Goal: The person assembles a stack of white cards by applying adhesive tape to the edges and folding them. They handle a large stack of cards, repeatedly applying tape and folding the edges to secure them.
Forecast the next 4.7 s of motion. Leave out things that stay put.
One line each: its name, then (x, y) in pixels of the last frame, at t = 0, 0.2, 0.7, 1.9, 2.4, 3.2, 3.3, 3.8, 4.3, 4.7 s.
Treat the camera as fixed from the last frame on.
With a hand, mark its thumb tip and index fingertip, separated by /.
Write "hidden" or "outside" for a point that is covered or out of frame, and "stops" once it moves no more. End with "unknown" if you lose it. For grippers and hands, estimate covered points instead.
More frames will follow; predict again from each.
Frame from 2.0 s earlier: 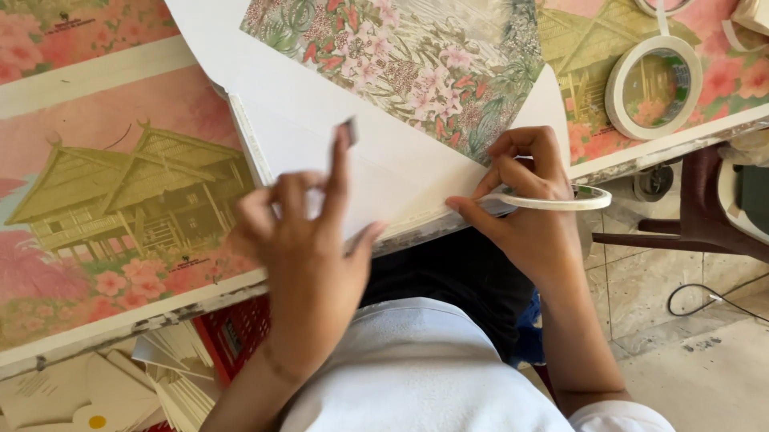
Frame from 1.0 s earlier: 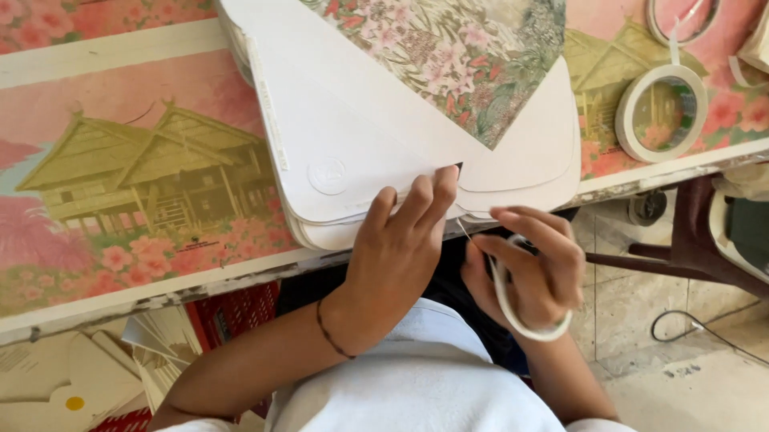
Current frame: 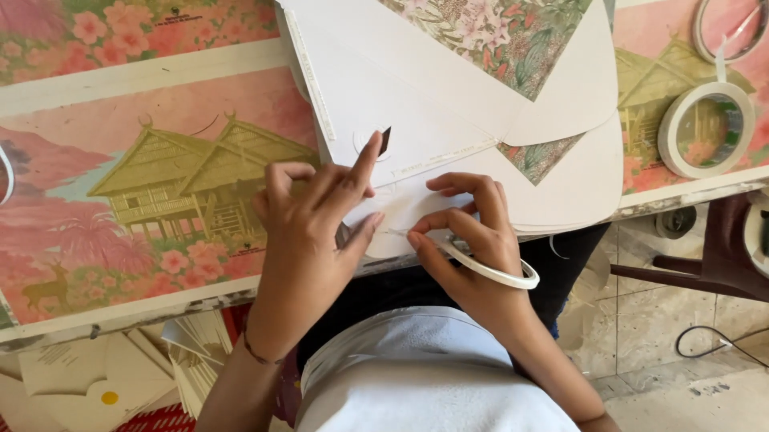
thin white tape roll: (489, 263) (483, 261) (579, 250) (579, 276) (500, 277) (599, 264) (633, 286) (590, 244) (590, 267) (511, 277)
small dark cutter blade: (384, 140) (371, 133) (376, 127) (509, 167) (400, 169) (520, 168) (539, 181) (492, 190) (501, 186) (401, 169)
white envelope card with floral lining: (529, 186) (529, 186) (529, 186) (492, 140) (469, 100) stops
white envelope card with floral lining: hidden hidden hidden (377, 208) (377, 208) (377, 208) (377, 208) (460, 168) (485, 168) (513, 159)
left hand: (380, 211)/(372, 140) (386, 211)/(364, 138) (393, 214)/(369, 128) (484, 186)/(502, 160) (403, 236)/(398, 175) (494, 233)/(511, 163) (500, 236)/(541, 175) (444, 233)/(490, 188) (447, 213)/(489, 180) (401, 234)/(396, 172)
right hand: (415, 232)/(421, 233) (411, 221)/(417, 221) (507, 205)/(518, 209) (522, 213)/(524, 208) (426, 244)/(425, 242) (530, 216)/(542, 216) (552, 219)/(565, 216) (528, 188)/(529, 188) (524, 227)/(537, 207) (428, 246)/(432, 246)

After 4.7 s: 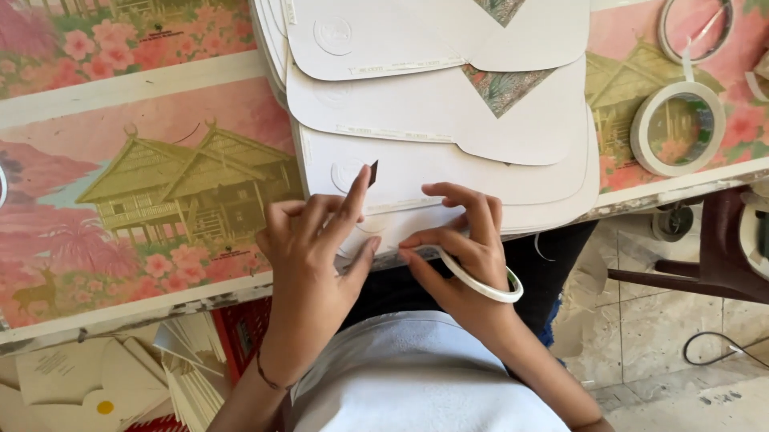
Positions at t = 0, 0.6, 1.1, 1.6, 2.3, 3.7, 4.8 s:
thin white tape roll: (481, 276) (575, 255) (587, 276) (559, 247) (502, 276) (476, 284) (557, 255)
small dark cutter blade: (373, 173) (382, 172) (520, 183) (455, 182) (367, 150) (364, 175) (437, 143)
white envelope card with floral lining: (415, 224) (415, 224) (415, 224) (394, 180) (427, 146) stops
left hand: (377, 236)/(366, 175) (382, 240)/(378, 177) (477, 236)/(512, 172) (411, 224)/(452, 182) (362, 213)/(362, 155) (376, 234)/(358, 180) (435, 222)/(427, 142)
right hand: (402, 247)/(404, 247) (503, 211)/(518, 215) (510, 213)/(530, 218) (496, 193)/(499, 192) (432, 240)/(432, 236) (407, 235)/(400, 233) (492, 219)/(505, 221)

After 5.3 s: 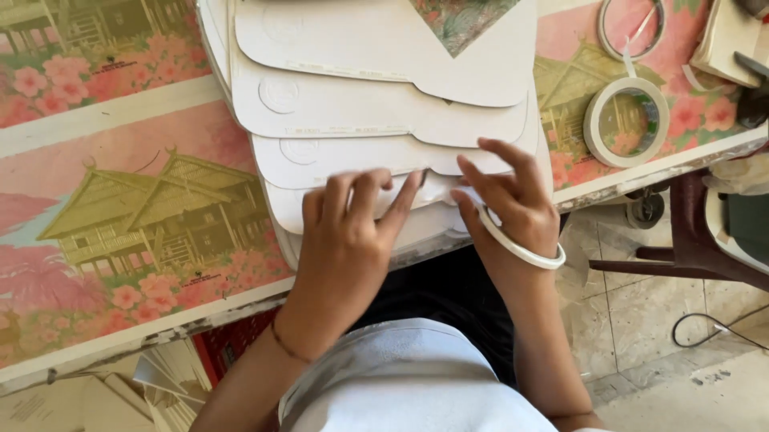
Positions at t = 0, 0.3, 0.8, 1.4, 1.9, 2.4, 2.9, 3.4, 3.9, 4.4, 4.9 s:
thin white tape roll: (521, 241) (511, 258) (459, 276) (505, 266) (520, 258) (510, 246) (487, 273) (431, 284) (517, 246) (519, 234) (502, 250)
small dark cutter blade: (423, 176) (431, 192) (324, 155) (326, 179) (429, 168) (417, 194) (380, 170) (332, 184) (355, 178) (431, 157) (434, 182)
white envelope card with floral lining: (402, 192) (343, 198) (385, 152) stops
white envelope card with floral lining: hidden (368, 234) (368, 234) (368, 234) (368, 234) (354, 195) (393, 193) (387, 151) stops
white envelope card with floral lining: hidden hidden hidden hidden hidden hidden (388, 232) (388, 232) (388, 232) (415, 193) (355, 191)
left hand: (377, 204)/(421, 167) (400, 225)/(425, 187) (308, 223)/(315, 162) (347, 244)/(321, 187) (422, 232)/(417, 166) (377, 235)/(413, 192) (329, 210)/(377, 169) (344, 247)/(325, 188) (352, 245)/(348, 179) (373, 190)/(424, 157) (411, 212)/(431, 177)
right hand: (461, 187)/(458, 169) (450, 199)/(450, 200) (392, 247)/(389, 244) (424, 234)/(426, 218) (452, 215)/(465, 217) (448, 194)/(448, 193) (427, 230)/(428, 219) (360, 254)/(355, 248) (448, 214)/(463, 215) (454, 196)/(460, 193) (448, 201)/(448, 200)

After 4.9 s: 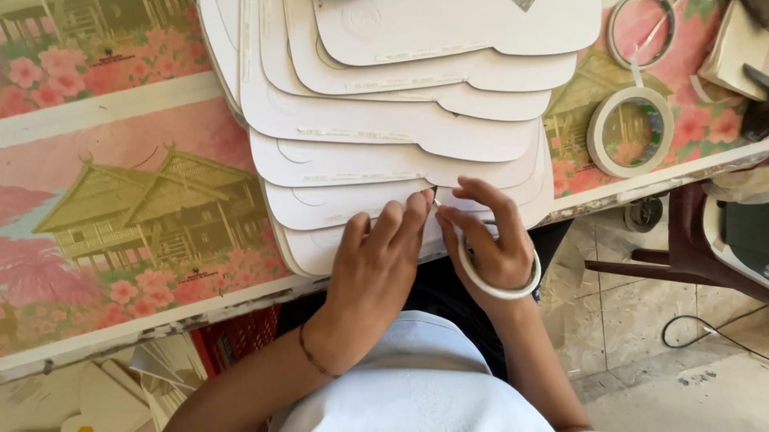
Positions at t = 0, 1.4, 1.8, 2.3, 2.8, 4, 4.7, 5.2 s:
thin white tape roll: (499, 264) (519, 262) (554, 282) (522, 257) (495, 290) (515, 267) (513, 250) (479, 265)
small dark cutter blade: (434, 192) (355, 176) (456, 185) (420, 200) (379, 175) (433, 169) (418, 198) (431, 193)
white envelope card with floral lining: (354, 202) (385, 162) stops
white envelope card with floral lining: (312, 250) (312, 250) (312, 250) (349, 204) (394, 203) (369, 173) stops
left hand: (410, 221)/(431, 187) (353, 249)/(347, 178) (430, 235)/(450, 184) (375, 243)/(413, 200) (336, 220)/(374, 180) (417, 227)/(426, 169) (398, 245)/(413, 205) (417, 220)/(423, 215)
right hand: (447, 212)/(447, 212) (447, 222)/(465, 225) (469, 228)/(490, 224) (452, 205)/(455, 206) (432, 242)/(434, 236) (449, 225)/(461, 225) (450, 199)/(455, 192) (461, 223)/(496, 186)

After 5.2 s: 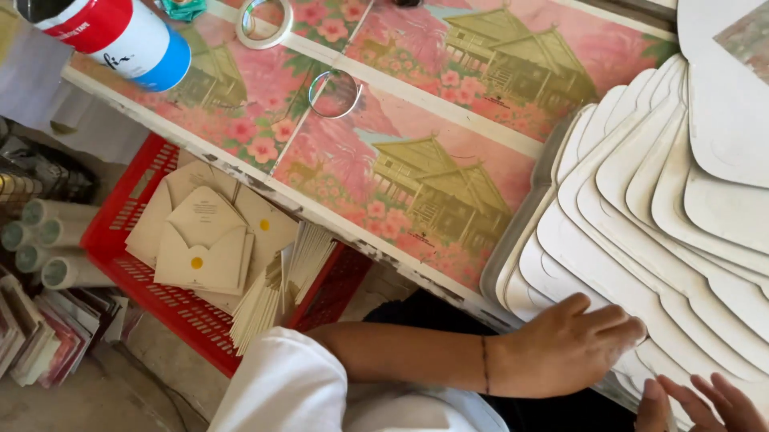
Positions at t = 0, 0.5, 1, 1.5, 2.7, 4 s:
thin white tape roll: (654, 426) (613, 409) (620, 424) outside outside outside
small dark cutter blade: (644, 337) (608, 294) (586, 285) (578, 279) (574, 273) (669, 305)
white envelope card with floral lining: hidden hidden hidden hidden (576, 334) (658, 353)
left hand: (613, 347)/(618, 347) (550, 303)/(603, 287) (540, 311)/(582, 279) (535, 309)/(582, 273) (532, 322)/(573, 269) (594, 300)/(676, 302)
right hand: (648, 382)/(717, 381) (576, 366)/(587, 365) (587, 374)/(596, 372) (589, 364)/(593, 360) (618, 375)/(637, 375) (697, 383)/(703, 387)

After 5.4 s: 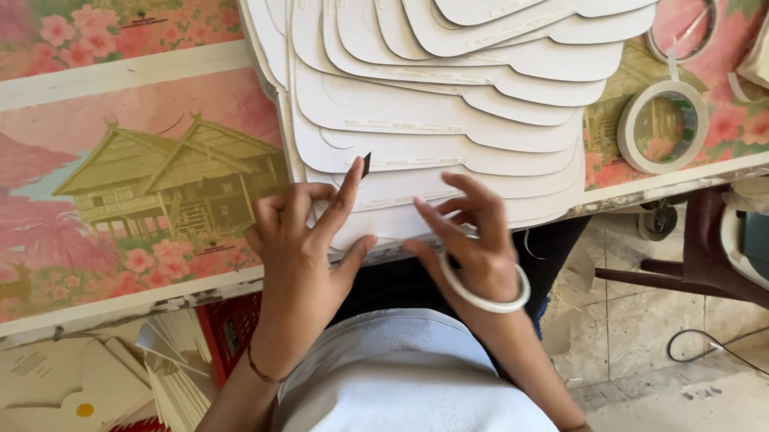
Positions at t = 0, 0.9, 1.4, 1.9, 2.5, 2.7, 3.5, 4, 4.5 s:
thin white tape roll: (484, 282) (570, 242) (531, 262) (470, 271) (558, 247) (554, 235) (548, 221) (540, 284) (460, 259)
small dark cutter blade: (365, 164) (471, 133) (466, 180) (378, 162) (378, 167) (398, 166) (455, 180) (463, 176) (373, 168)
white envelope card with floral lining: (390, 224) (462, 183) (383, 186) (423, 182) stops
white envelope card with floral lining: hidden hidden (419, 226) (419, 226) (419, 226) (419, 226) (472, 184) (484, 186) (408, 186)
left hand: (375, 234)/(359, 169) (411, 169)/(463, 129) (435, 212)/(464, 183) (368, 225)/(370, 163) (373, 236)/(374, 170) (380, 230)/(394, 164) (414, 207)/(455, 172) (409, 211)/(454, 173) (373, 229)/(370, 170)
right hand: (415, 237)/(429, 234) (496, 193)/(497, 188) (477, 196)/(481, 197) (401, 240)/(404, 237) (482, 213)/(494, 212) (487, 206)/(500, 211) (493, 186)/(494, 187) (484, 235)/(496, 229) (393, 237)/(394, 235)

